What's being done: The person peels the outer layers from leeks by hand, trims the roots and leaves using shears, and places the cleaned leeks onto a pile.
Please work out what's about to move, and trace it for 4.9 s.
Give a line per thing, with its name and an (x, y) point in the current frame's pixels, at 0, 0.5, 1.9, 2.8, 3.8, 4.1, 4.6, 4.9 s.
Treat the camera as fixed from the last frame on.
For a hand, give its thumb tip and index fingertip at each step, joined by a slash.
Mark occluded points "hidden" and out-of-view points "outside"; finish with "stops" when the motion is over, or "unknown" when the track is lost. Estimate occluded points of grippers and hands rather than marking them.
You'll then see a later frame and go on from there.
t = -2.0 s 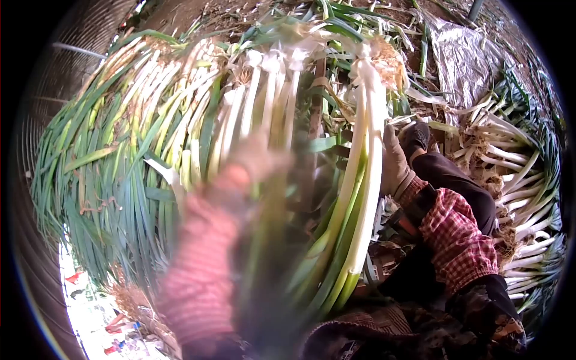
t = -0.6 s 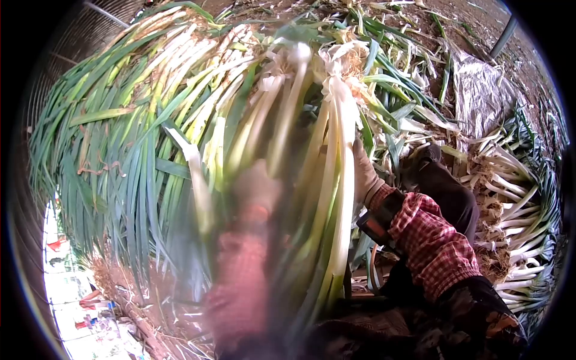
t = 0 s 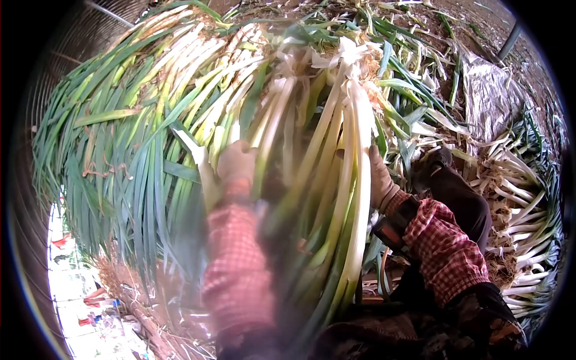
left hand: (254, 150)/(245, 144) (247, 123)/(248, 129) (271, 149)/(261, 149) (219, 174)/(210, 166) (295, 151)/(286, 148) (306, 157)/(303, 158) (294, 133)/(292, 138) (297, 126)/(294, 129)

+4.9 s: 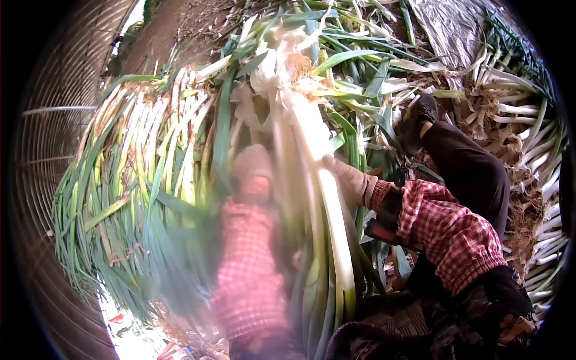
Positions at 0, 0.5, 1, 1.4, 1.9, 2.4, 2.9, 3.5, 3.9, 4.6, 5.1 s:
bunch of leeks: (315, 198) (312, 198) (310, 206) (291, 203) (253, 207) (314, 299) (355, 300) (344, 298) (345, 300) (306, 265) (315, 304)
left hand: (257, 153)/(257, 156) (211, 107)/(221, 115) (280, 166)/(281, 166) (255, 167)/(253, 159) (353, 191)/(246, 148) (286, 306)/(259, 271) (366, 339)/(352, 279) (343, 330)/(321, 291) (344, 346)/(322, 300) (330, 311)/(309, 267) (321, 335)/(303, 285)
right hand: (323, 157)/(304, 168) (324, 154)/(305, 165) (325, 171)/(297, 179) (291, 189)/(267, 161) (274, 173)/(201, 180) (334, 327)/(295, 309) (396, 305)/(386, 297) (252, 124)/(264, 106) (341, 101)/(357, 89) (377, 69)/(376, 57) (277, 53)/(255, 33)

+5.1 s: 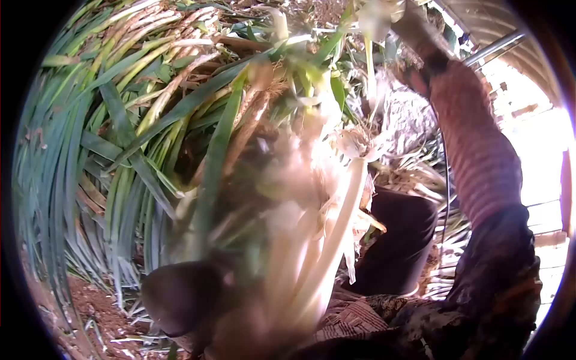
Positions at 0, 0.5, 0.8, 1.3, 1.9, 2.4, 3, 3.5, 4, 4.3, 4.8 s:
bunch of leeks: (301, 270) (303, 283) (307, 283) (300, 277) (300, 281) (314, 293) (302, 284) (299, 295) (283, 304) (262, 300) (251, 302)
left hand: (317, 305)/(275, 252) (307, 335)/(267, 284) (304, 332)/(270, 281) (298, 325)/(268, 276) (319, 325)/(276, 278) (327, 332)/(279, 289) (323, 332)/(274, 288) (326, 339)/(264, 286) (293, 347)/(244, 303) (257, 335)/(207, 309) (246, 348)/(214, 313)
right hand: (347, 61)/(341, 38) (308, 159)/(306, 157) (320, 121)/(318, 113) (329, 125)/(337, 119) (331, 155)/(335, 146) (319, 228)/(311, 206) (317, 187)/(342, 173) (300, 154)/(306, 152) (298, 229)/(300, 215) (314, 174)/(310, 168) (266, 238)/(265, 201)

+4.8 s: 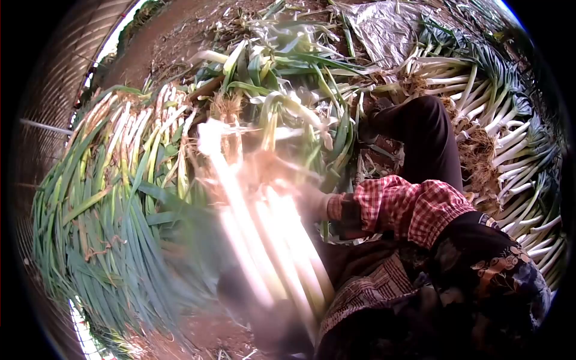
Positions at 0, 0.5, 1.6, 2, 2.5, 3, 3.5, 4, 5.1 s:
bunch of leeks: (279, 261) (268, 252) (259, 247) (271, 257) (273, 257) (269, 255) (271, 264) (271, 270) (269, 254)
left hand: (281, 299)/(256, 278) (274, 284)/(256, 264) (266, 267)/(256, 250) (269, 281)/(258, 263) (267, 292)/(257, 275) (266, 296)/(259, 280) (276, 301)/(258, 282) (272, 304)/(255, 287) (281, 305)/(266, 278)
right hand: (286, 209)/(274, 184) (277, 146)/(268, 134) (258, 50)/(256, 41) (216, 156)/(223, 151) (237, 109)/(232, 112) (261, 123)/(266, 120) (281, 185)/(281, 182) (291, 143)/(285, 138) (262, 142)/(269, 140)

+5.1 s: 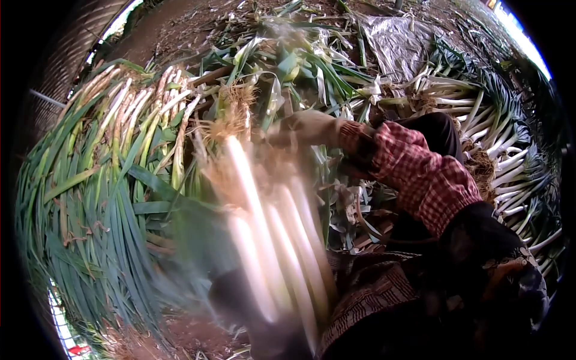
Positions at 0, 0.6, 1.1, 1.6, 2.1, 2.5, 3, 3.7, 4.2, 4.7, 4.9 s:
bunch of leeks: (281, 259) (330, 244) (342, 251) (371, 245) (383, 267) (383, 271) (374, 263) (344, 299) (333, 332) (357, 311) (381, 327)
left hand: (296, 317)/(273, 286) (341, 294)/(304, 261) (355, 289)/(322, 256) (356, 290)/(335, 256) (376, 299)/(368, 263) (368, 295)/(366, 263) (363, 291)/(359, 262) (314, 324)/(296, 302) (283, 292)/(265, 283) (297, 234)/(282, 227) (290, 235)/(273, 230)
right hand: (277, 137)/(283, 136) (299, 99)/(306, 89) (353, 183)/(357, 170) (370, 197)/(375, 174) (393, 120)/(398, 111) (376, 210)/(382, 195) (360, 152)/(370, 132) (376, 291)/(344, 270) (392, 323)/(354, 292) (410, 296)/(368, 287) (423, 327)/(375, 320)

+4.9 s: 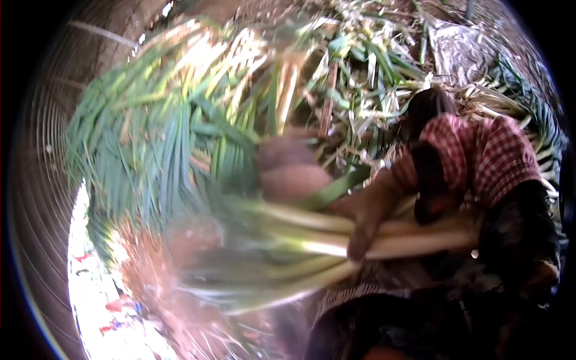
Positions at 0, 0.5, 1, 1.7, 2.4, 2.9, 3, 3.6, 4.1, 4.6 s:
bunch of leeks: (320, 243) (283, 110) (337, 115) (357, 126) (387, 127) (369, 112) (367, 110) (359, 119) (350, 118) (364, 109)
long leek leaf with white base: hidden hidden hidden hidden (331, 146) (196, 24) (170, 27) (225, 35) stops
left hand: (294, 164)/(284, 157) (236, 157)/(231, 157) (307, 108)/(298, 97) (240, 80)/(240, 85) (376, 167)/(377, 162) (177, 12)/(159, 14) (202, 4)/(180, 0) (330, 95)/(334, 93) (330, 83)/(325, 80) (222, 112)/(238, 124)
right hand: (353, 260)/(324, 245) (427, 180)/(349, 152) (379, 130)/(357, 136) (415, 105)/(384, 115) (416, 100)/(408, 101) (392, 119)/(379, 118) (384, 117)/(374, 124) (378, 129)/(374, 140) (375, 142)/(367, 141) (386, 127)/(373, 111)

